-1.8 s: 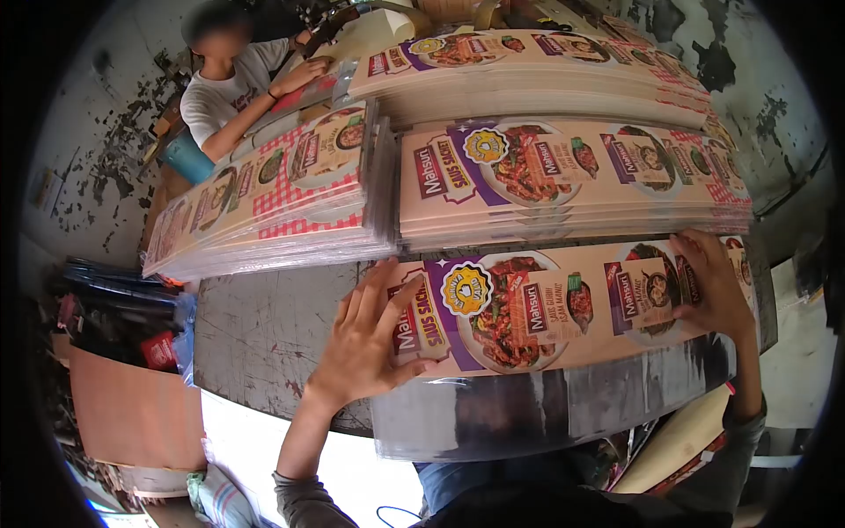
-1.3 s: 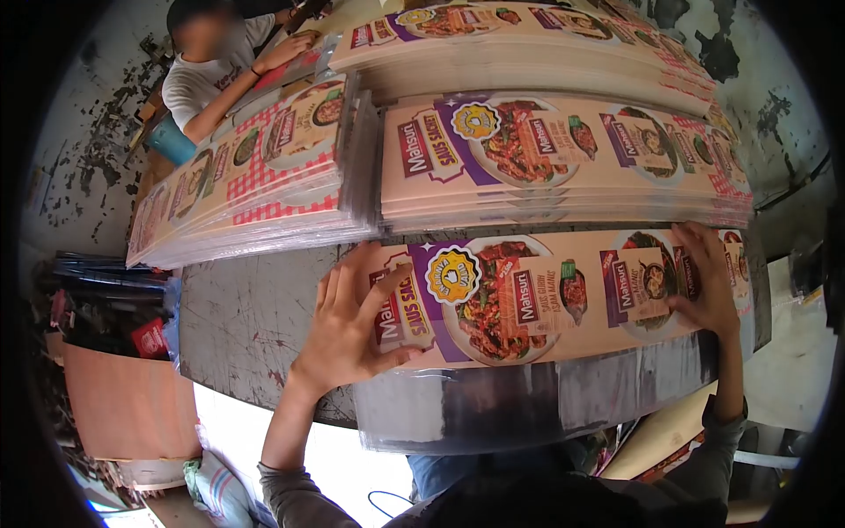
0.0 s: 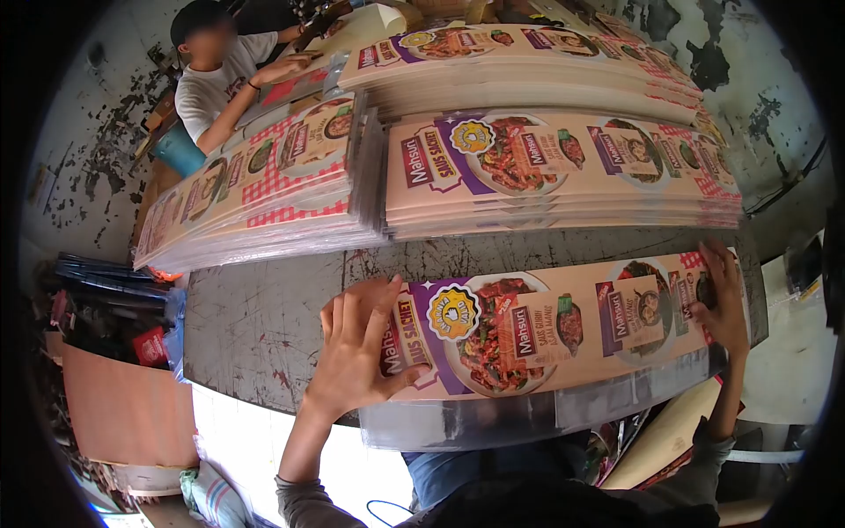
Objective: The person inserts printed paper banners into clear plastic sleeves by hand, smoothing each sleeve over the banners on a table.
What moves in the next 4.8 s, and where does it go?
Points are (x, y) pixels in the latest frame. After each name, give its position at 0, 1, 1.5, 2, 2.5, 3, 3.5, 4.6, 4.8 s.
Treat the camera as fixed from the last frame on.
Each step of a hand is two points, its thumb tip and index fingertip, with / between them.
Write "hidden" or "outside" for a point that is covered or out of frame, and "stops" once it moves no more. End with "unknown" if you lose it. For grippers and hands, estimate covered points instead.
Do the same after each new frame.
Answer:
printed Mahsuri paper banner: (565, 326) (567, 358) (567, 361) (567, 329) (557, 320) (558, 321) (559, 323) (561, 329) (560, 332)
clear plastic sleeve: (562, 378) (567, 371) (566, 369) (568, 341) (559, 333) stops
left hand: (429, 374)/(398, 283) (423, 366)/(401, 317) (427, 384)/(400, 330) (413, 308)/(402, 281) (395, 299)/(391, 283) (396, 336)/(374, 278) (402, 325)/(376, 281) (385, 294)/(374, 289) (386, 294)/(375, 290)
right hand: (684, 313)/(706, 247) (704, 281)/(716, 270) (713, 286)/(721, 262) (711, 258)/(718, 249) (704, 241)/(713, 238) (709, 248)/(720, 242) stops

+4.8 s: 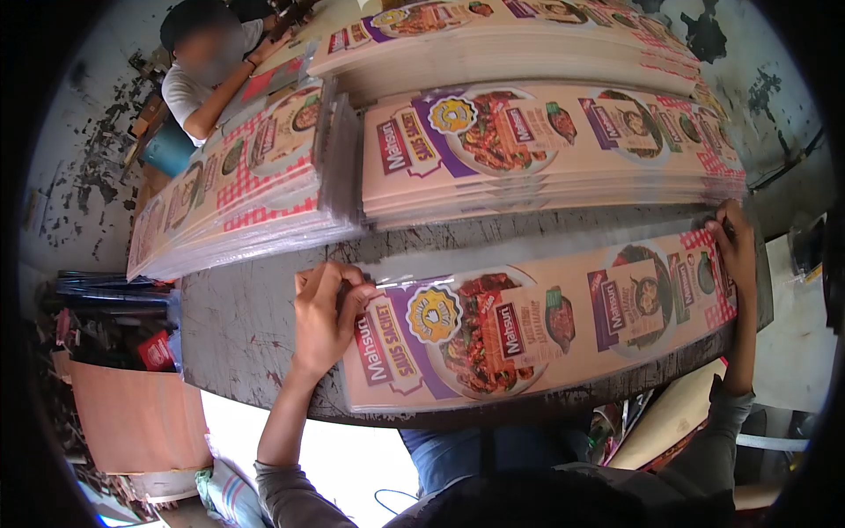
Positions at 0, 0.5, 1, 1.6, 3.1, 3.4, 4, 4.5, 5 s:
left hand: (370, 288)/(357, 286) (362, 285)/(352, 284) (367, 286)/(351, 286) (374, 288)/(357, 281) (346, 359)/(316, 342) (345, 362)/(312, 342) (350, 363)/(340, 351) (394, 405)/(347, 373) (420, 408)/(340, 351)
right hand: (711, 222)/(722, 223) (721, 224)/(733, 226) (720, 219)/(731, 223) (721, 220)/(730, 222) (735, 222)/(741, 213) (738, 220)/(740, 215) (747, 216)/(739, 228) (750, 222)/(739, 227) (759, 232)/(761, 227)

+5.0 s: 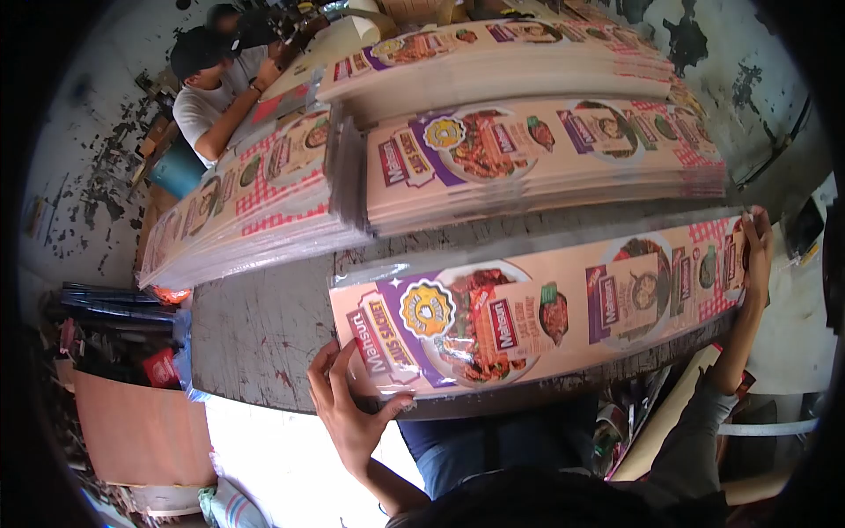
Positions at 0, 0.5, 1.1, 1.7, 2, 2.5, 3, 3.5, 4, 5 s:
printed Mahsuri paper banner: (549, 315) (546, 317) (547, 310) (549, 309) (550, 303) (557, 302) (558, 284) (611, 170) (545, 144) (539, 131)
clear plastic sleeve: (549, 312) (546, 313) (547, 306) (549, 306) (550, 299) (557, 297) (558, 280) (611, 166) (545, 142) (539, 129)
left hand: (422, 402)/(345, 348) (371, 372)/(336, 345) (319, 410)/(342, 356) (321, 449)/(354, 361) (335, 409)/(354, 349) (345, 396)/(350, 344) (353, 399)/(353, 345) (386, 309)/(394, 289) (433, 270)/(433, 220) (474, 313)/(459, 256)
right hand: (744, 216)/(745, 211) (747, 217)/(741, 214) (742, 251)/(742, 246) (456, 441)/(446, 369) (605, 396)/(573, 329) (697, 377)/(686, 342) (760, 317)/(732, 257) (760, 205)/(764, 166) (675, 165)/(675, 148) (613, 238)/(608, 180)

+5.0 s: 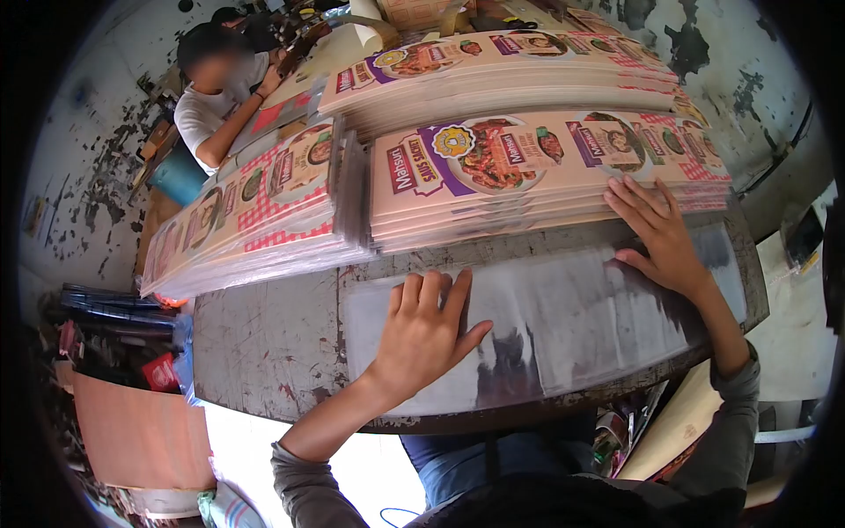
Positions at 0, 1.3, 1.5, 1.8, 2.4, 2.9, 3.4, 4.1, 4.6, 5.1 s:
left hand: (479, 328)/(465, 272) (462, 319)/(462, 283) (463, 321)/(461, 282) (459, 348)/(470, 301) (467, 320)/(465, 307) stops
right hand: (616, 252)/(612, 195) (565, 85)/(569, 56) (490, 195)/(466, 153) (466, 361)/(429, 333) (619, 83)/(617, 57) (596, 97)/(603, 54) unknown

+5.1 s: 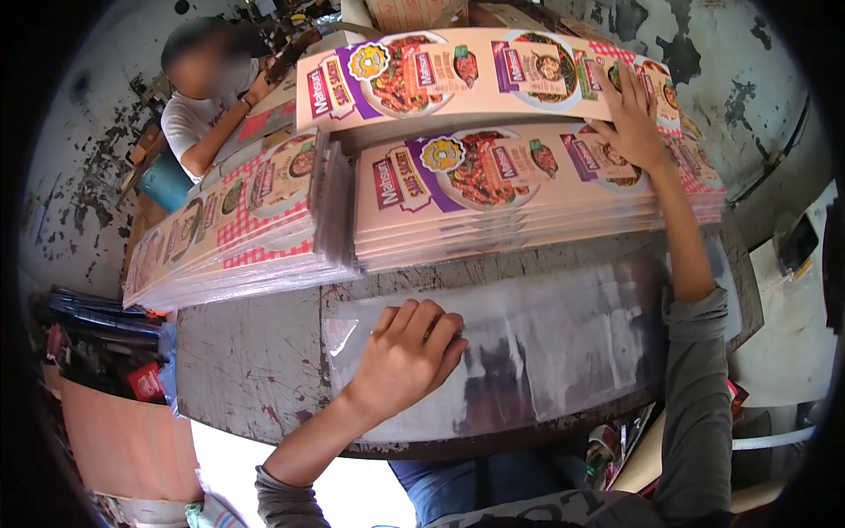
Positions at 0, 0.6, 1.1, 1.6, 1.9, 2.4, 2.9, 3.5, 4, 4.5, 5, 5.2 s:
printed Mahsuri paper banner: (469, 70) (469, 70) (469, 68) (481, 87) (482, 38) (188, 160) (505, 235) (543, 237) (549, 237) (549, 241) stops
left hand: (453, 344)/(453, 329) (453, 344)/(453, 329) (455, 343)/(453, 328) (455, 342)/(455, 329) (455, 349)/(457, 347) (458, 374)/(451, 377) (352, 374)/(338, 360) (330, 334)/(319, 319) (327, 329)/(312, 320) stops
right hand: (591, 118)/(596, 68) (583, 115)/(595, 68) (567, 88)/(585, 48) (590, 88)/(606, 43) (619, 62)/(643, 37) (430, 178)/(498, 120) (638, 222)/(639, 169) (662, 221)/(662, 174) (669, 223)/(664, 179) (677, 228)/(676, 201) (666, 224)/(662, 193) (649, 202)/(653, 185)

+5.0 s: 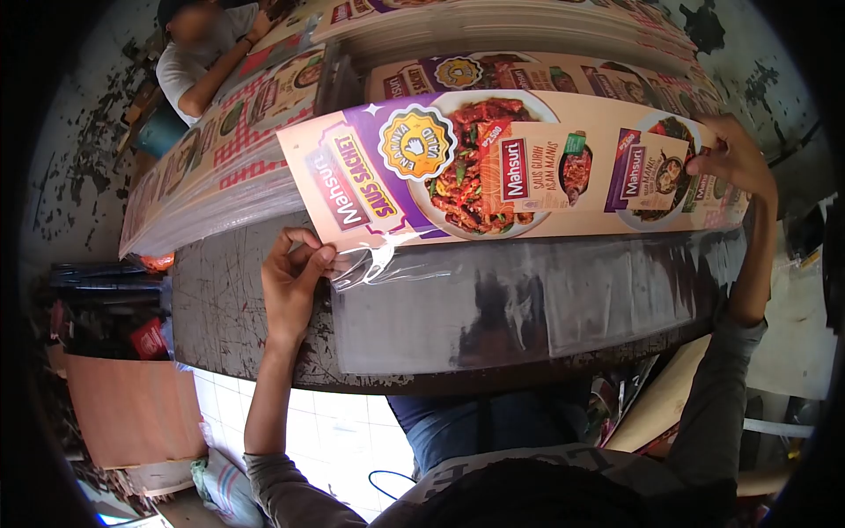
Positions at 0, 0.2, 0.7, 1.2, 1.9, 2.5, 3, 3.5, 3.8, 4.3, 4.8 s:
printed Mahsuri paper banner: (566, 169) (562, 167) (555, 170) (557, 196) (553, 237) (555, 243) (558, 248) (560, 258) (557, 254) (558, 266) (557, 276)
clear plastic sleeve: (552, 290) (553, 288) (554, 291) (556, 317) (553, 348) (553, 355) (555, 360) (551, 360) (548, 358) (553, 369) (554, 339)
left hand: (329, 246)/(318, 242) (327, 252)/(313, 242) (335, 254)/(328, 241) (332, 271)/(319, 248) (341, 301)/(300, 249) (332, 292)/(306, 261) (334, 292)/(329, 276) (389, 300)/(351, 242) (419, 315)/(394, 221) (416, 322)/(390, 221) (410, 290)/(381, 239)
right hand: (689, 166)/(685, 136) (672, 142)/(675, 128) (665, 142)/(689, 138) (663, 165)/(677, 152) (654, 203)/(667, 187) (654, 213)/(655, 184) (657, 220)/(658, 187) (673, 250)/(671, 193) (695, 276)/(710, 205) (702, 252)/(714, 199) (705, 213)/(712, 197)

